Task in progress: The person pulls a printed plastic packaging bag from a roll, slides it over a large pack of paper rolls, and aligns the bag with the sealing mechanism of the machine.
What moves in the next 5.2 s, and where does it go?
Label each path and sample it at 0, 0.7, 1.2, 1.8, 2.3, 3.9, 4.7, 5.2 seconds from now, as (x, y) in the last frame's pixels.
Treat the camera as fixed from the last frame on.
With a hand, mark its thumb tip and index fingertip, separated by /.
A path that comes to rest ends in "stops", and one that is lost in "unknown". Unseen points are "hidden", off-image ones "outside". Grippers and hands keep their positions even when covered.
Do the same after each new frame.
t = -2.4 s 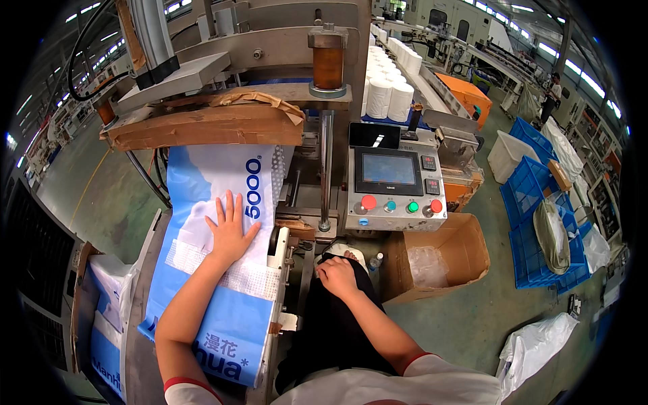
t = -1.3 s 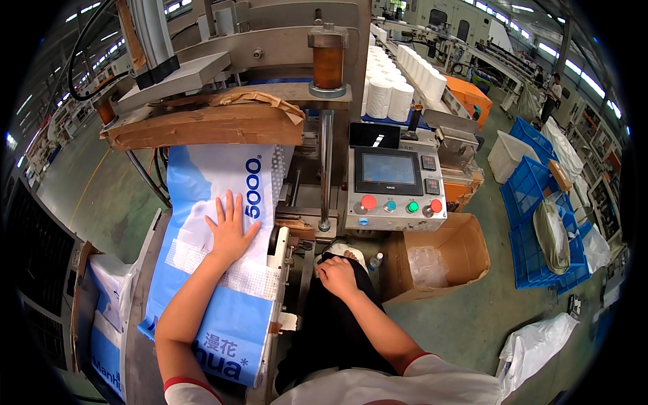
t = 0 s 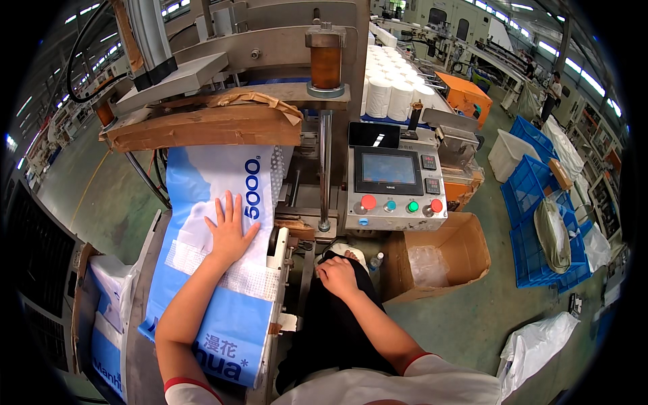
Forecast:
blue and white printed plastic bag: hidden hidden hidden hidden hidden hidden (215, 255) (201, 261)

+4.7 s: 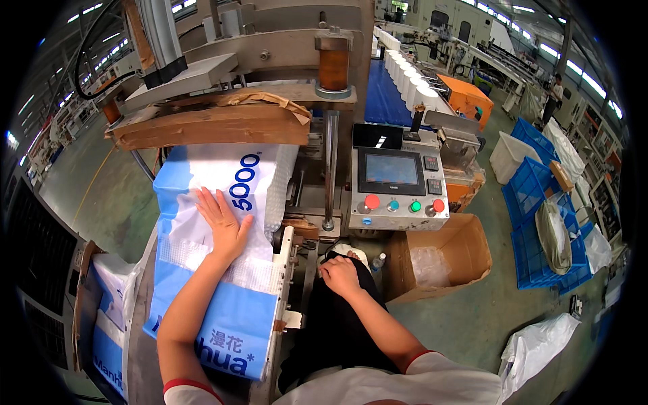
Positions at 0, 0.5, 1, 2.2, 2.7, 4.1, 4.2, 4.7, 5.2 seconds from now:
blue and white printed plastic bag: (221, 253) (211, 256) (206, 259) (202, 284) (198, 293) (187, 328) (187, 328) (181, 330) (193, 313)
left hand: (250, 216)/(218, 189) (217, 232)/(215, 204) (218, 226)/(212, 192) (222, 224)/(216, 190) (218, 236)/(213, 200) (222, 242)/(205, 204) (214, 243)/(198, 207) (206, 323)/(182, 283) (212, 280)/(192, 242)
right hand: (323, 270)/(322, 269) (309, 258)/(311, 244) (259, 269)/(270, 228) (263, 268)/(272, 228) (256, 266)/(272, 226) (242, 272)/(263, 235) (244, 271)/(262, 235) (239, 338)/(254, 286) (243, 288)/(262, 244)

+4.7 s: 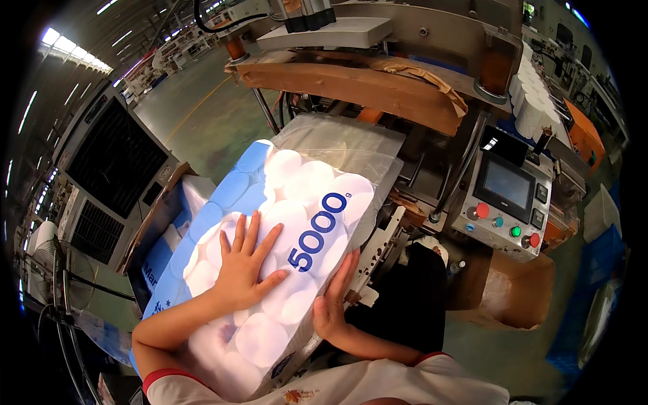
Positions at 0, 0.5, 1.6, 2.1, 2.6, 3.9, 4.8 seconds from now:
blue and white printed plastic bag: (253, 268) (273, 257) (272, 246) (272, 246) (272, 246) (272, 246) hidden
blue and white printed plastic bag: (172, 235) (172, 235) (172, 235) (189, 200) (166, 184) (322, 234) (272, 280)
clear plastic offcut strip: hidden hidden hidden hidden hidden (322, 146) (350, 160)
left hand: (288, 276)/(279, 229) (312, 236)/(303, 194) (261, 107)/(266, 114) (203, 211)/(194, 210) (164, 139)/(174, 152) (294, 212)/(290, 184) (297, 264)/(299, 234)
right hand: (317, 301)/(351, 256) (343, 256)/(374, 217) (384, 263)/(405, 233) (377, 263)/(402, 239) (371, 270)/(387, 247) (447, 256)/(444, 251) (392, 186)/(390, 180)

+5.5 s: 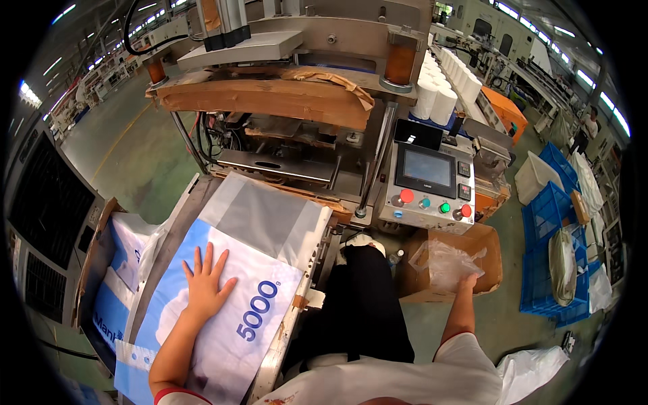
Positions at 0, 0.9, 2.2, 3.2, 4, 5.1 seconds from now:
blue and white printed plastic bag: (223, 294) (267, 296) (242, 271) (266, 177) (266, 198) (233, 210)
left hand: (234, 283)/(223, 255) (227, 297)/(216, 267) (181, 198)/(173, 201) (217, 113)/(217, 111) (228, 106)/(225, 101) (292, 191)/(281, 165)
right hand: (475, 266)/(472, 264) (313, 244)/(321, 224) (323, 224)/(321, 232) (345, 128)/(345, 122) (334, 128)/(336, 122) (350, 197)/(350, 184)

